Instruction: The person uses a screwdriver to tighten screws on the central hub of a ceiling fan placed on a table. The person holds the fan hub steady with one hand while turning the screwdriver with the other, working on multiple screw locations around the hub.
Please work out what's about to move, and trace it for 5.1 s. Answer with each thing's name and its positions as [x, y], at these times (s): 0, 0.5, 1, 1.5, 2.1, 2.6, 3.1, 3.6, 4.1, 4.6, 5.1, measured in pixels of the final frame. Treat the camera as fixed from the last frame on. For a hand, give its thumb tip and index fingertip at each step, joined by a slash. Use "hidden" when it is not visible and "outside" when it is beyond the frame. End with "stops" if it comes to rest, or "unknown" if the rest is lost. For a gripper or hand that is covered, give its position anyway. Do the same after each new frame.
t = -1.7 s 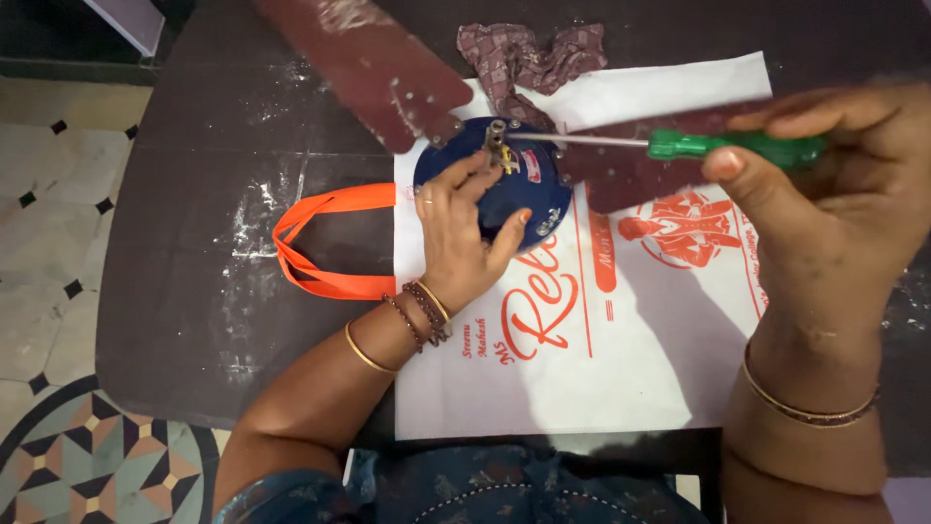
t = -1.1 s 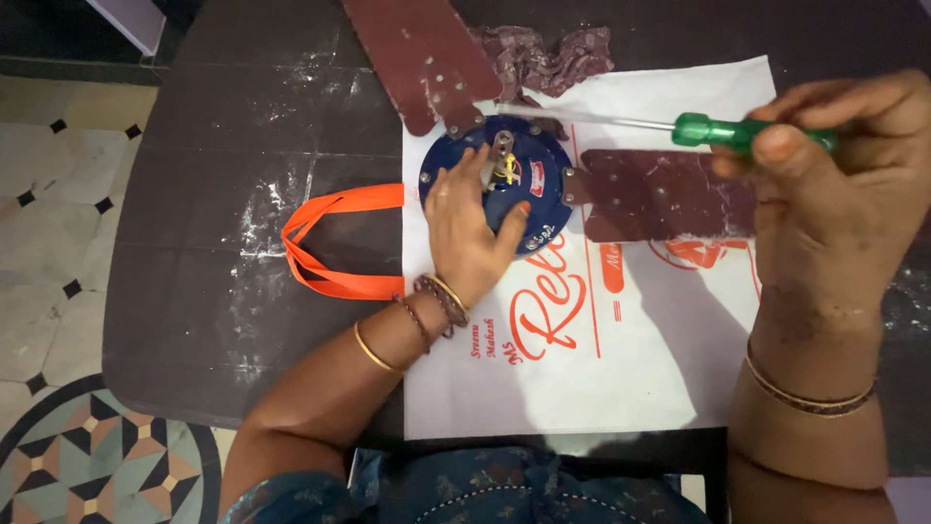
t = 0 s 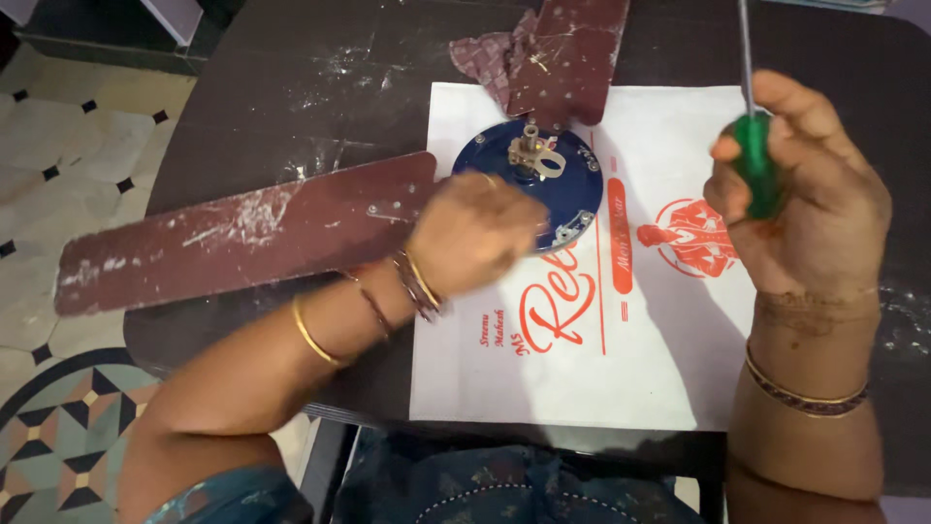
green-handled screwdriver: [751, 114] [681, 211] [630, 235] [599, 240] [579, 245] [581, 247] [579, 249] [582, 248] [576, 249] stops
left hand: [532, 240]/[531, 222] [512, 215]/[484, 145] [499, 219]/[464, 163] [528, 181]/[525, 138] stops
right hand: [787, 120]/[761, 90] [667, 236]/[694, 190] [628, 261]/[632, 223] [595, 257]/[604, 226] [585, 260]/[562, 252] [586, 265]/[567, 250] [575, 271]/[576, 236] [578, 272]/[583, 233] [575, 272]/[579, 233] [569, 274]/[577, 234] [568, 272]/[573, 240]

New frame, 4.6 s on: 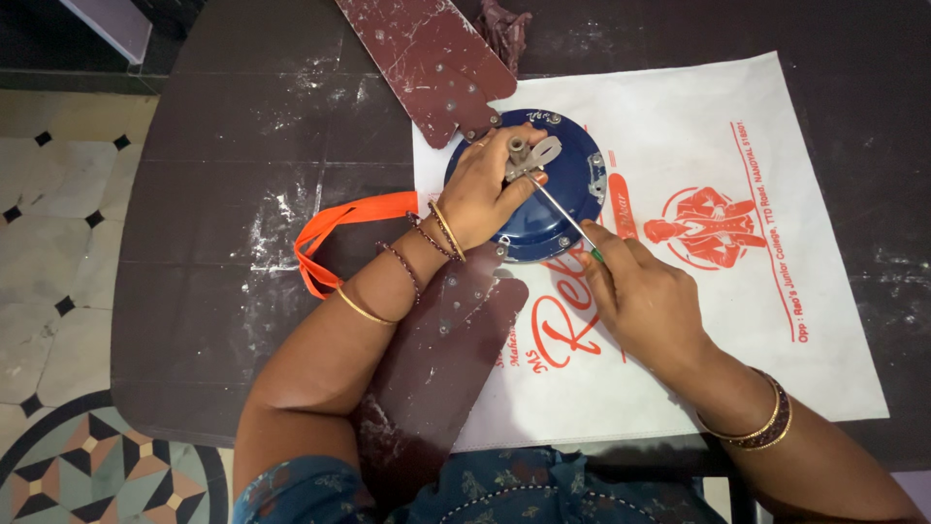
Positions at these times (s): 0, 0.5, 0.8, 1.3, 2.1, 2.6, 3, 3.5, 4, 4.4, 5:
right hand: [583, 262]/[589, 225] [581, 261]/[583, 231] [587, 252]/[569, 243] [606, 237]/[571, 248] [589, 250]/[576, 255] [587, 251]/[586, 236] [592, 244]/[576, 249] stops

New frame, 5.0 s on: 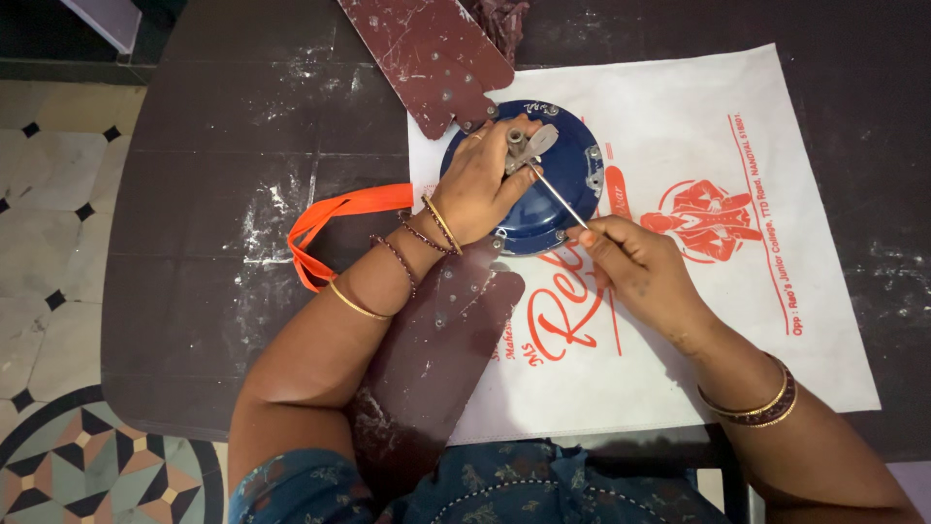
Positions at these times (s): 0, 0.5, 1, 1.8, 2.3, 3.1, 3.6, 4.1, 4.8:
green-handled screwdriver: [586, 227] [584, 228] [584, 228] [585, 222] [586, 226] [590, 218] [600, 210] [600, 218] [618, 208]
left hand: [533, 172]/[527, 124] [534, 172]/[528, 124] [533, 172]/[527, 124] [534, 172]/[529, 124] [535, 170]/[528, 122] [532, 173]/[528, 122] [534, 174]/[531, 120] [532, 174]/[530, 126] [516, 179]/[515, 138]
right hand: [586, 236]/[571, 241] [584, 239]/[570, 240] [584, 237]/[569, 240] [582, 236]/[586, 200] [594, 226]/[572, 232] [590, 246]/[594, 211] [616, 228]/[611, 198] [591, 233]/[604, 216] [611, 235]/[622, 210]

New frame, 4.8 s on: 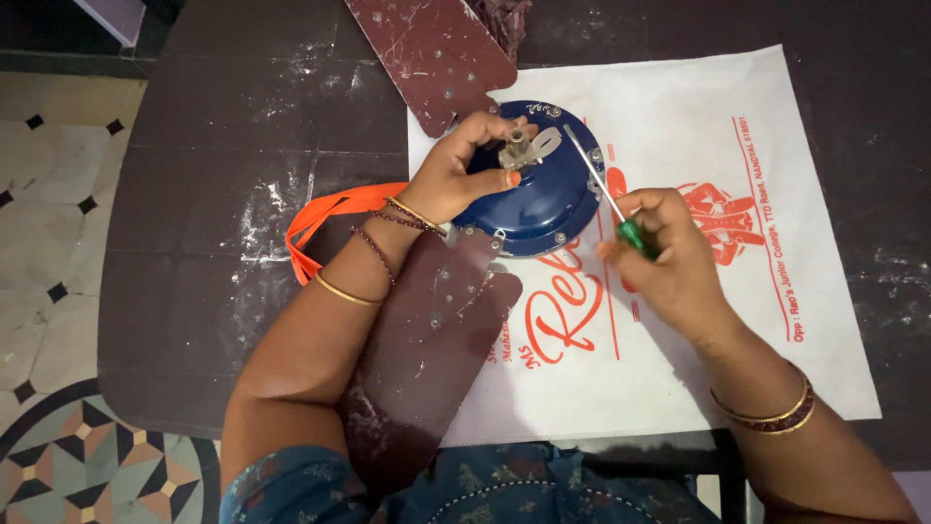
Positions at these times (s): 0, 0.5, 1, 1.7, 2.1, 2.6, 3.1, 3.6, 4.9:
green-handled screwdriver: [615, 210] [596, 215] [599, 220] [595, 222] [592, 223] [585, 230] [586, 227] [581, 234] [611, 212]
left hand: [515, 180]/[514, 139] [510, 181]/[520, 116] [508, 163]/[525, 130] [509, 159]/[524, 129] [513, 183]/[529, 129] [526, 192]/[537, 116] [519, 191]/[538, 117] [525, 184]/[540, 120] [526, 181]/[535, 130]
right hand: [608, 236]/[619, 211] [598, 237]/[605, 207] [607, 242]/[610, 221] [599, 241]/[602, 221] [594, 242]/[596, 217] [587, 243]/[583, 218] [585, 252]/[598, 229] [580, 244]/[579, 237] [609, 233]/[618, 199]

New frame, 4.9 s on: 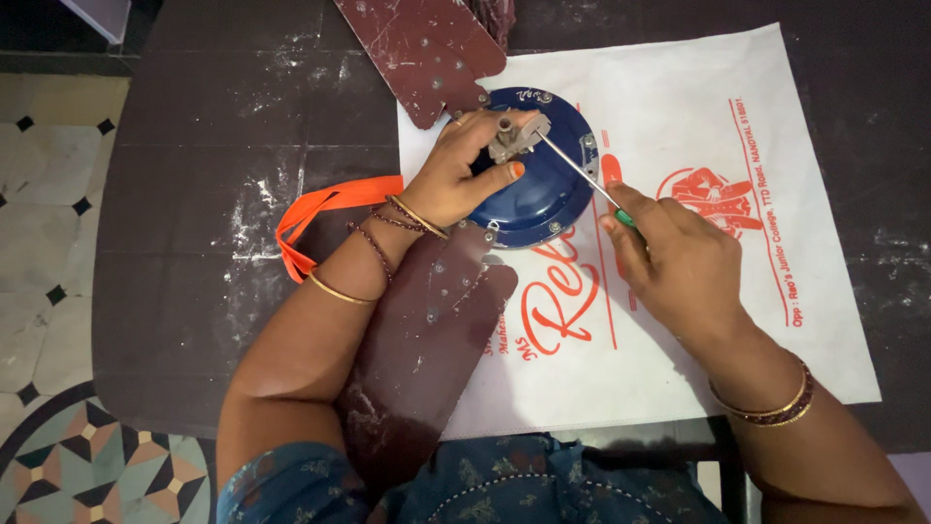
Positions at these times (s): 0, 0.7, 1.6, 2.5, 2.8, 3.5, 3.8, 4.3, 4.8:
green-handled screwdriver: [608, 199] [591, 210] [596, 207] [593, 208] [592, 207] [585, 209] [590, 215] [596, 207] [587, 215]
right hand: [606, 221]/[615, 186] [599, 233]/[600, 202] [596, 229]/[598, 205] [620, 240]/[595, 206] [619, 238]/[595, 205] [603, 242]/[587, 207] [604, 209]/[576, 203] [600, 233]/[604, 201] [585, 238]/[587, 206]

